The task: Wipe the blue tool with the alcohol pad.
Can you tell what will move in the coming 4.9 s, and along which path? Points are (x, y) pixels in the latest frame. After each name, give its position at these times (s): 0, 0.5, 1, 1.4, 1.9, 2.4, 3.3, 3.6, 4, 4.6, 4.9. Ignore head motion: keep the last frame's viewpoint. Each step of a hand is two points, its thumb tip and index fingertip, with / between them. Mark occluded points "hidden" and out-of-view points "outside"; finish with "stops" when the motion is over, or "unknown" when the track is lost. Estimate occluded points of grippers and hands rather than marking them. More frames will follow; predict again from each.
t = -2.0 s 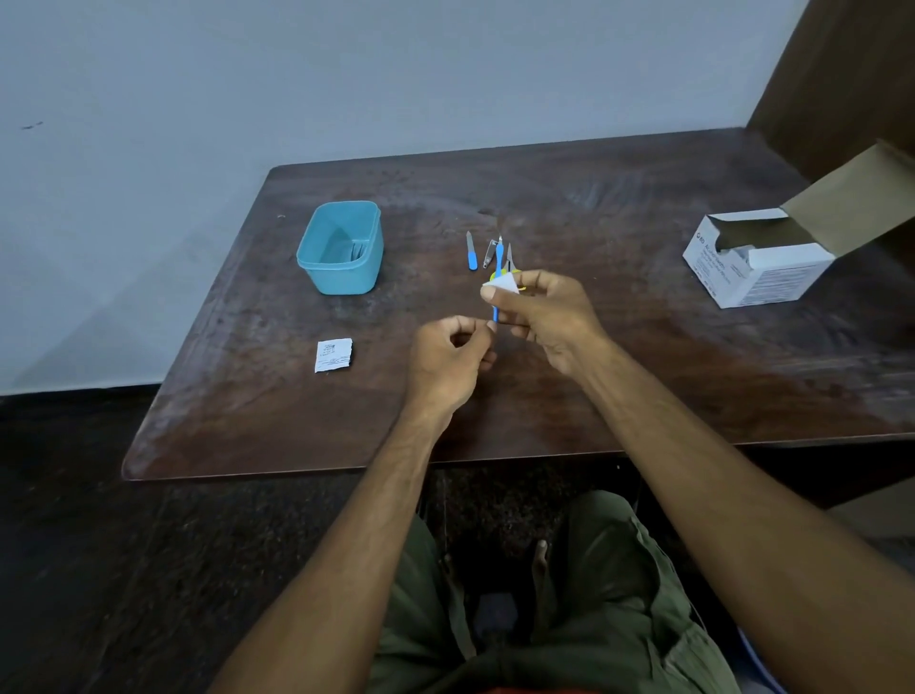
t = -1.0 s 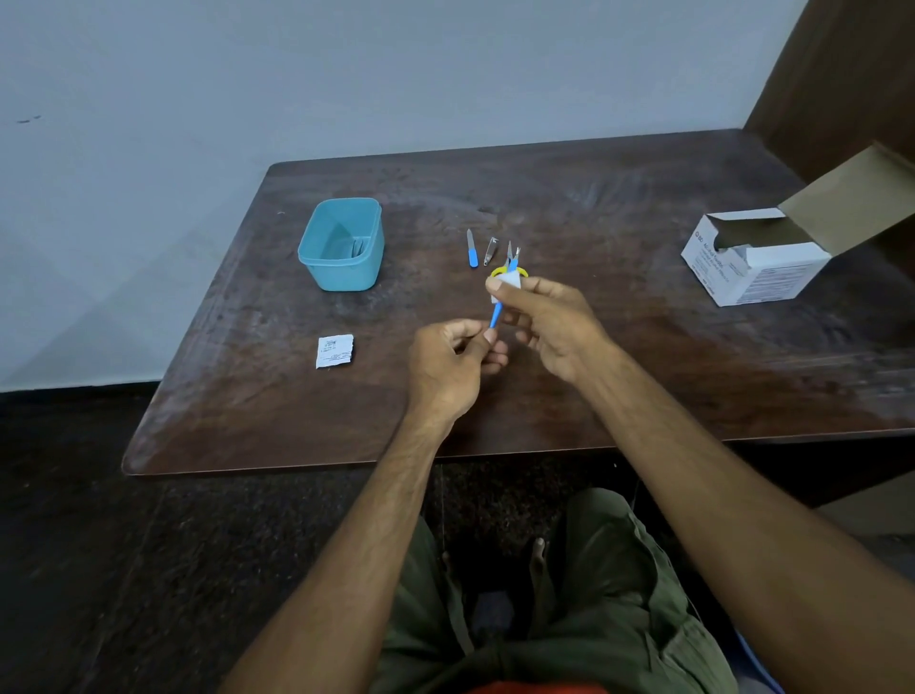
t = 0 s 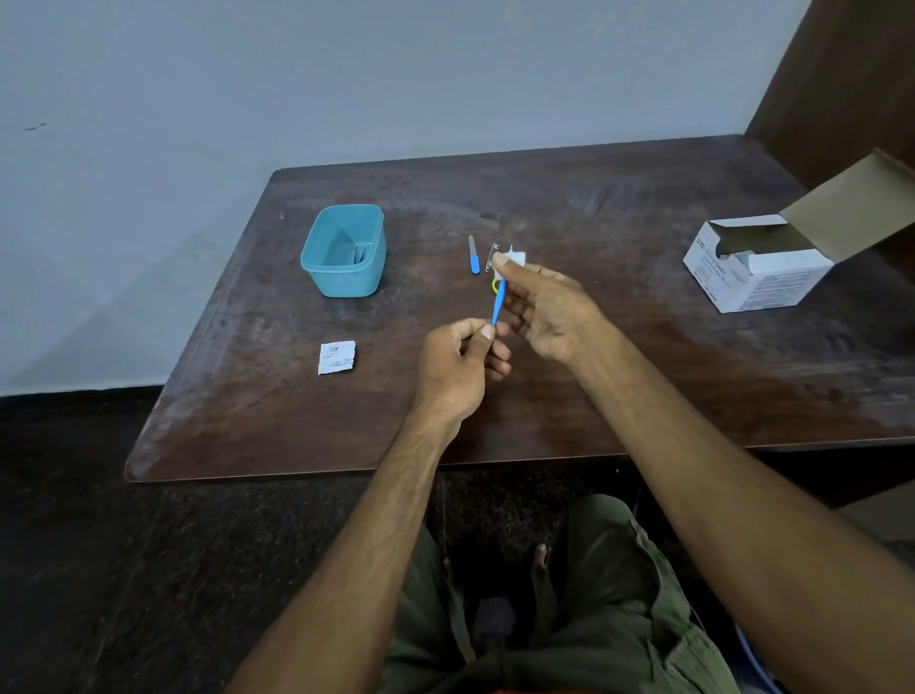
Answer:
blue-handled tool with short metal tip: (502, 288) (501, 287) (505, 290) (500, 295) (493, 280) (488, 282) (488, 273) (490, 270) (495, 274) (475, 289) (480, 286)
white alcohol pad: (510, 263) (504, 271) (515, 271) (506, 290) (496, 275) (486, 283) (482, 295) (487, 267) (493, 284) (483, 333) (484, 309)
left hand: (485, 327)/(506, 334) (485, 323)/(505, 330) (492, 331)/(512, 337) (486, 335)/(510, 340) (485, 322)/(509, 323) (478, 320)/(502, 325) (476, 314)/(498, 318) (484, 308)/(499, 310) (479, 290)/(492, 322) (474, 262)/(475, 268) (472, 261)/(487, 262)
right hand: (490, 261)/(496, 270) (492, 271)/(510, 280) (492, 268)/(498, 281) (486, 288)/(504, 291) (498, 271)/(503, 281) (490, 284)/(487, 296) (479, 298)/(482, 311) (486, 265)/(491, 276) (490, 285)/(489, 295) (482, 330)/(480, 333) (480, 309)/(479, 317)

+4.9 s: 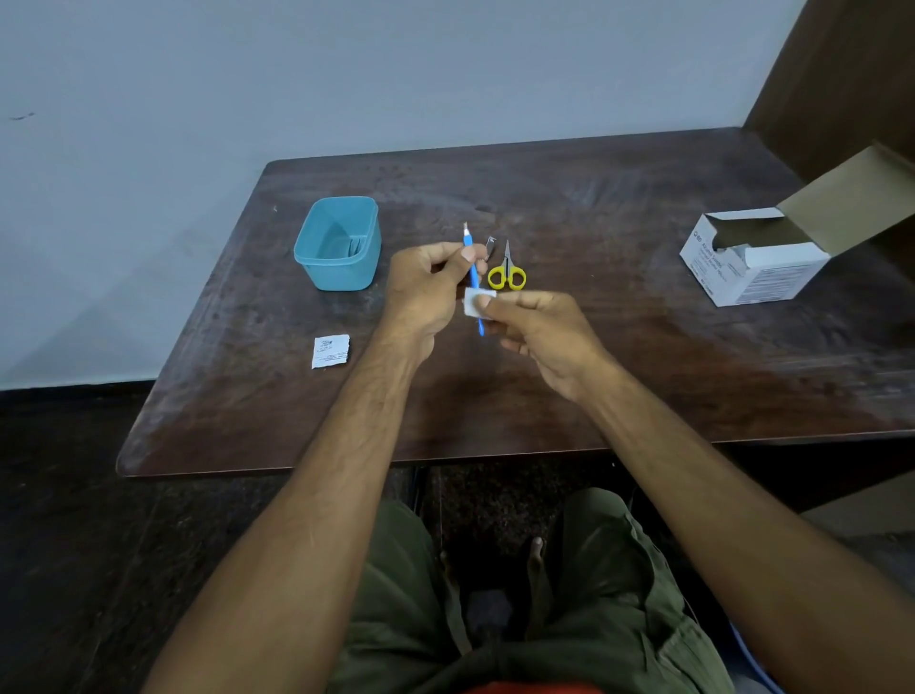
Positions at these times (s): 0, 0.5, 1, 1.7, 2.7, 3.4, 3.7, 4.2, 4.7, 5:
blue-handled tool with short metal tip: (475, 279) (471, 269) (479, 279) (494, 307) (495, 299) (492, 306) (495, 304) (490, 312) (477, 288) (480, 273)
white alcohol pad: (479, 302) (476, 312) (498, 295) (494, 289) (508, 253) (496, 281) (498, 278) (493, 293) (477, 299) (484, 315)
left hand: (467, 253)/(483, 255) (459, 246)/(478, 248) (475, 281)/(493, 284) (483, 306)/(504, 319) (495, 306)/(498, 305) (487, 308)/(504, 314) (480, 293)/(498, 315) (490, 260)/(492, 267) (473, 228)/(476, 238) (474, 242)/(480, 257)
right hand: (475, 302)/(474, 310) (475, 311)/(473, 316) (500, 291)/(500, 299) (493, 289)/(500, 295) (502, 251)/(504, 266) (490, 282)/(499, 287) (491, 283)/(501, 287) (478, 298)/(480, 294) (473, 302)/(470, 309) (481, 316)/(477, 318)

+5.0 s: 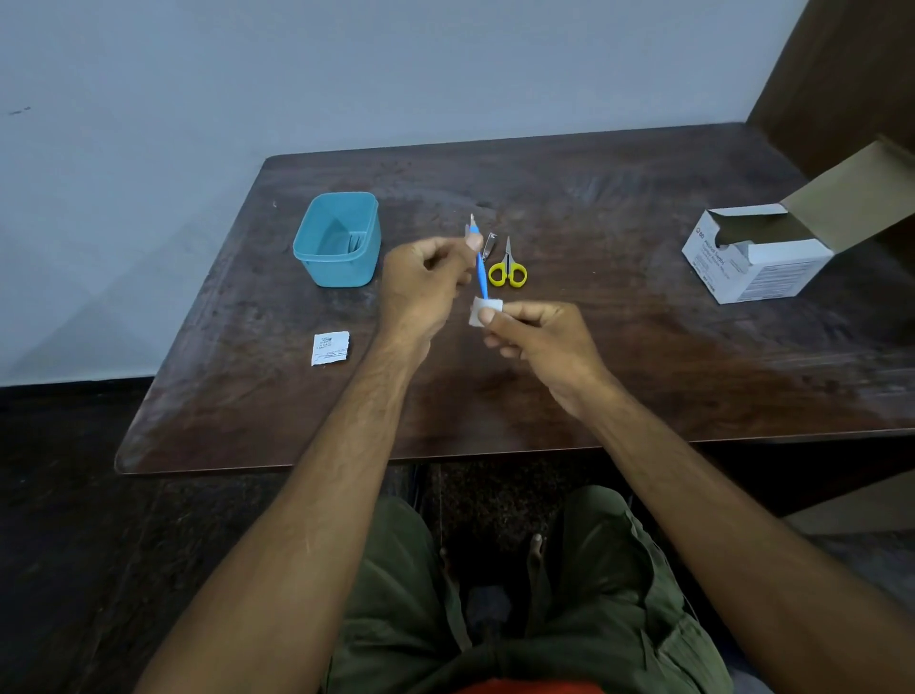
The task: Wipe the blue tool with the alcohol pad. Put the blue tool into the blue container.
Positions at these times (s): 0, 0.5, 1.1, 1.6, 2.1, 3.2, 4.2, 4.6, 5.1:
blue-handled tool with short metal tip: (480, 269) (481, 274) (473, 271) (491, 304) (489, 298) (335, 217) (349, 235) (354, 242) (354, 242)
white alcohol pad: (485, 312) (487, 296) (488, 320) (501, 262) (506, 258) (440, 258) (460, 267) (509, 268) (536, 272)
left hand: (475, 238)/(480, 253) (477, 272)/(490, 277) (469, 271)/(481, 280) (486, 301)/(495, 306) (482, 301)/(493, 306) (325, 235)/(311, 230) (344, 232)/(316, 218) (451, 240)/(454, 247) (501, 265)/(483, 267)
right hand: (481, 313)/(477, 315) (487, 298)/(478, 309) (487, 322)/(482, 332) (493, 264)/(501, 275) (493, 258)/(496, 267) (434, 257)/(438, 266) (455, 266)/(457, 273) (502, 268)/(505, 277) (529, 274)/(532, 282)

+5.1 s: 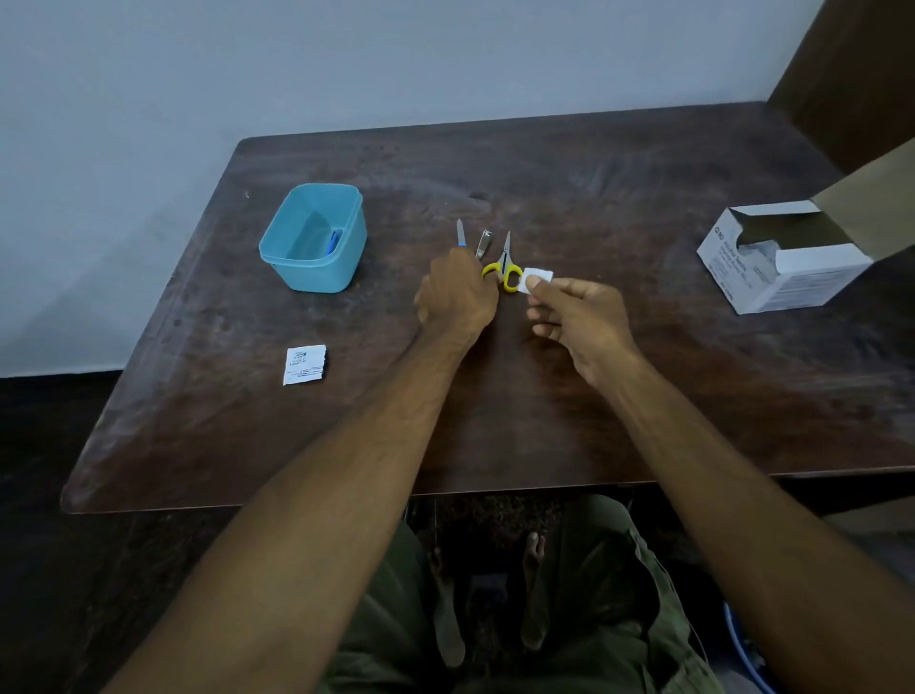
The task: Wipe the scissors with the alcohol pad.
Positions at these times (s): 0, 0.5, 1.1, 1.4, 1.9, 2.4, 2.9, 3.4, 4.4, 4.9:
white alcohol pad: (535, 280) (540, 284) (520, 283) (508, 299) (493, 298) (506, 255) (498, 274) (501, 278) (509, 275) (488, 262)
yellow-handled scissors: (505, 263) (510, 262) (502, 280) (495, 294) (507, 308) (505, 305) (503, 313) (505, 313) (473, 298) (489, 307)
left hand: (496, 269)/(476, 270) (503, 272)/(494, 274) (484, 305)/(478, 302) (494, 321)/(498, 314) (498, 331)/(500, 325) (497, 330)/(500, 322) (491, 339)/(496, 332) (494, 336)/(500, 328) (474, 322)/(468, 317) (487, 327)/(481, 321)
right hand: (527, 282)/(530, 292) (533, 283)/(534, 294) (516, 279)/(510, 294) (505, 300)/(500, 300) (491, 305)/(496, 300) (510, 254)/(509, 255) (497, 275)/(495, 288) (499, 278)/(498, 290) (511, 273)/(505, 283) (492, 263)/(488, 286)

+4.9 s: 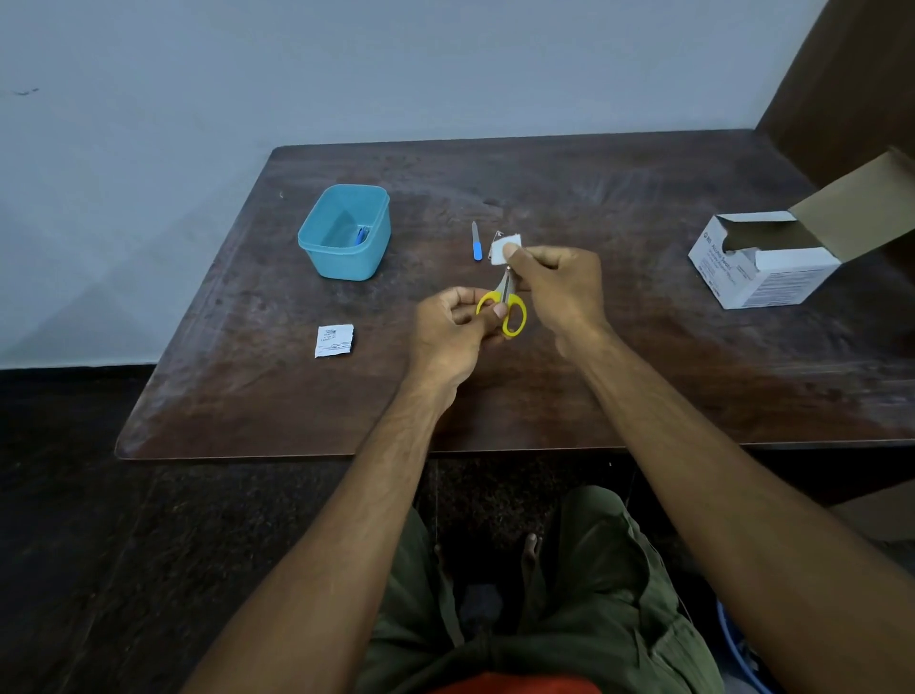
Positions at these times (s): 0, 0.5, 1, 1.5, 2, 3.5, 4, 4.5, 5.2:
white alcohol pad: (505, 249) (501, 259) (495, 283) (492, 314) (499, 286) (491, 282) (490, 291) (500, 301) (502, 287)
yellow-handled scissors: (503, 291) (501, 290) (496, 285) (489, 275) (489, 270) (482, 274) (478, 275) (474, 275) (485, 279)
left hand: (502, 306)/(497, 301) (500, 306)/(495, 301) (497, 303)/(491, 297) (473, 296)/(480, 290) (475, 290)/(482, 284) (483, 295)/(479, 292) (475, 298)/(476, 296) (471, 301)/(469, 298) (482, 302)/(486, 301)
right hand: (508, 250)/(504, 270) (502, 260)/(505, 269) (497, 287)/(499, 285) (485, 317)/(494, 301) (505, 285)/(501, 275) (494, 280)/(484, 278) (500, 297)/(490, 289) (504, 299)/(493, 287) (506, 289)/(493, 284)

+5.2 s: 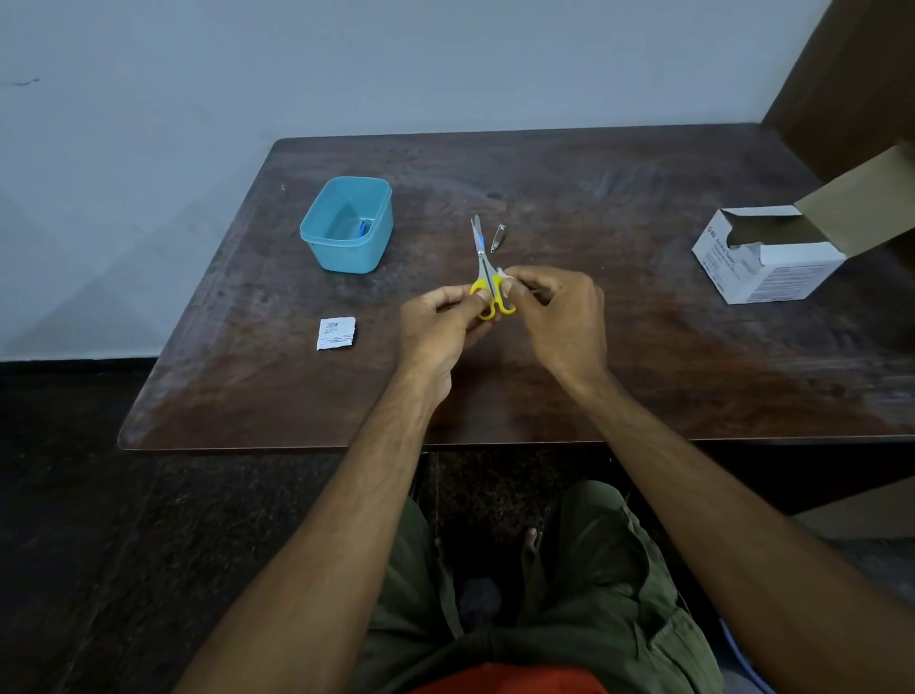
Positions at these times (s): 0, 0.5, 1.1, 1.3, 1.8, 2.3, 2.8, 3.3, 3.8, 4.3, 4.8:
white alcohol pad: (505, 279) (508, 284) (514, 283) (521, 264) (499, 278) (493, 293) (492, 288) (487, 280) (488, 282) (506, 263) (495, 282)
yellow-handled scissors: (488, 272) (489, 279) (505, 277) (507, 275) (488, 277) (475, 273) (488, 277) (496, 287) (496, 292) (503, 293) (498, 285)
right hand: (509, 282)/(496, 276) (509, 286)/(504, 281) (510, 282)/(503, 282) (525, 255)/(516, 253) (524, 287)/(502, 269) (508, 304)/(497, 298) (504, 302)/(507, 302) (502, 304)/(502, 291) (510, 305)/(506, 298) (528, 286)/(517, 266) (522, 298)/(500, 284)

